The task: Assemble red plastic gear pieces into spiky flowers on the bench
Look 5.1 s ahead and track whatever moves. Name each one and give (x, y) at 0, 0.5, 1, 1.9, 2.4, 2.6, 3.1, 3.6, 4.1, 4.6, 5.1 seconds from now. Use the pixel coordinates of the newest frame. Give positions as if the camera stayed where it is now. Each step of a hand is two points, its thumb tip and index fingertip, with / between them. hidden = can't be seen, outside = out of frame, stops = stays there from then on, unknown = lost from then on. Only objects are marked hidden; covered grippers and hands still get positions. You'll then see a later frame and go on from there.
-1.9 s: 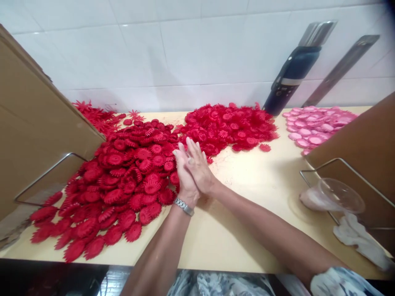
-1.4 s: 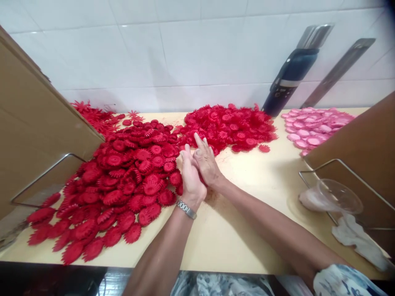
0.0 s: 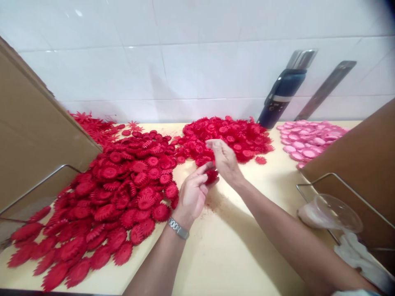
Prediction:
stack of red spiky flower pieces: (211, 176) hidden hidden (206, 177) (203, 185) (204, 191) (203, 190) (205, 190) (202, 187) stops
right hand: (214, 142)/(205, 143) (186, 170)/(184, 152) (187, 173)/(181, 158) (207, 178)/(207, 175) (201, 192)/(203, 187) (203, 188)/(203, 188) (210, 181)/(202, 183) (214, 174)/(208, 174) (207, 175)/(204, 179) (210, 176)/(211, 179) (224, 162)/(221, 165)

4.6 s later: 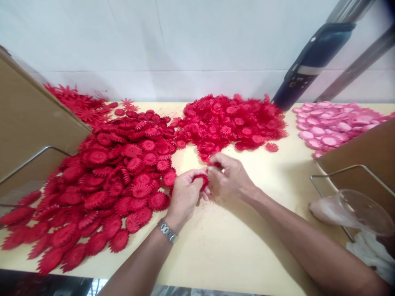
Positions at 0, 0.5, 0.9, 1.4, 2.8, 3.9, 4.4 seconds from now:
left hand: (207, 181)/(208, 175) (199, 173)/(206, 169) (209, 179)/(214, 170) (206, 181)/(210, 177) (207, 178)/(212, 171) (206, 174)/(212, 172) (202, 172)/(205, 175)
right hand: (214, 163)/(214, 167) (231, 148)/(226, 152) (204, 177)/(206, 174) (217, 160)/(214, 167) (203, 177)/(204, 172) (200, 176)/(202, 177) (229, 150)/(222, 142)

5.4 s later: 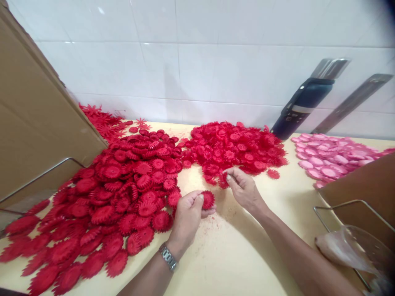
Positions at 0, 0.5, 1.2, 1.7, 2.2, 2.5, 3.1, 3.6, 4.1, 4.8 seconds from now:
stack of red spiky flower pieces: (207, 200) (203, 197) (201, 194) (200, 197) (196, 199) (205, 203) (197, 191) (209, 184) (207, 200) (206, 198)
red spiky gear piece: (225, 178) (224, 187) (221, 225) (222, 227) (219, 203) (217, 196) hidden hidden hidden hidden
left hand: (206, 195)/(208, 201) (205, 194)/(207, 191) (202, 191)/(203, 187) (204, 193)/(202, 193) (202, 197)/(202, 188) (218, 202)/(218, 198) (204, 190)/(198, 191) (213, 177)/(215, 171) (206, 189)/(214, 189) (210, 195)/(212, 190)
right hand: (227, 176)/(223, 178) (225, 173)/(217, 177) (221, 185)/(223, 191) (224, 223)/(218, 229) (223, 200)/(226, 208) (218, 198)/(231, 209) (238, 164)/(247, 177) (240, 169)/(236, 169) (205, 197)/(203, 198) (214, 189)/(206, 187)

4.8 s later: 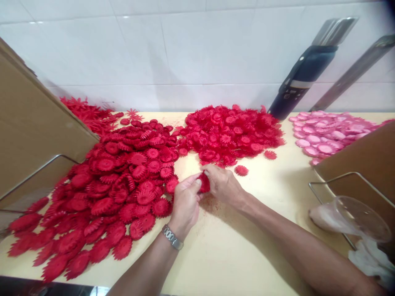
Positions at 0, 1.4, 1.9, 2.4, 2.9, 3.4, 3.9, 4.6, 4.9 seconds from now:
stack of red spiky flower pieces: (203, 183) (196, 183) (197, 185) (199, 192) (202, 188) (200, 182) (202, 187) (204, 186) (199, 184)
left hand: (206, 180)/(208, 175) (205, 180)/(203, 177) (204, 177)/(200, 187) (197, 173)/(193, 192) (205, 176)/(205, 188) (208, 181)/(207, 176) (204, 175)/(202, 192) (210, 183)/(210, 185) (206, 179)/(200, 190)
right hand: (210, 174)/(202, 173) (207, 171)/(202, 166) (208, 170)/(201, 168) (201, 183)/(202, 184) (230, 153)/(230, 160) (226, 155)/(222, 154) (216, 163)/(213, 164) (234, 151)/(232, 153) (229, 151)/(225, 148)

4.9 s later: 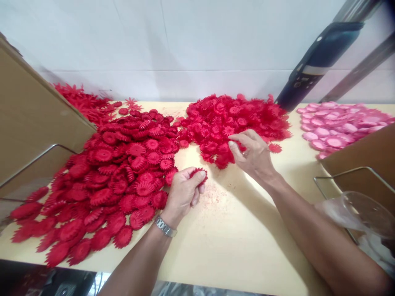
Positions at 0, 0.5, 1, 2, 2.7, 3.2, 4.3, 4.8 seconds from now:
stack of red spiky flower pieces: (199, 176) (198, 181) (207, 181) (198, 176) (206, 176) (202, 178) (202, 167) (201, 167)
left hand: (206, 172)/(200, 182) (200, 163)/(198, 186) (213, 174)/(210, 182) (207, 172)/(206, 179) (216, 177)/(213, 183) (207, 173)/(207, 177) (204, 171)/(205, 172) (204, 170)/(201, 175)
right hand: (231, 143)/(227, 140) (208, 166)/(206, 171) (225, 149)/(226, 156) (225, 150)/(224, 158) (213, 162)/(216, 169) (233, 144)/(227, 140) (209, 163)/(212, 171) unknown

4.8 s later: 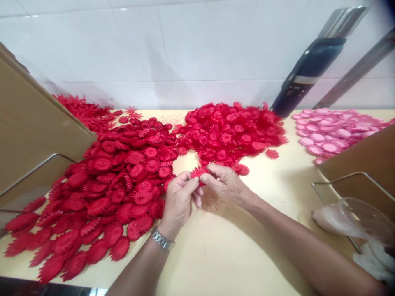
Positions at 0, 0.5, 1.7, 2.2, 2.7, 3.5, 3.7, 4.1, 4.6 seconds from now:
stack of red spiky flower pieces: (200, 175) (202, 180) (203, 186) (203, 183) (205, 181) (207, 181) (205, 184) (202, 181) (203, 177)

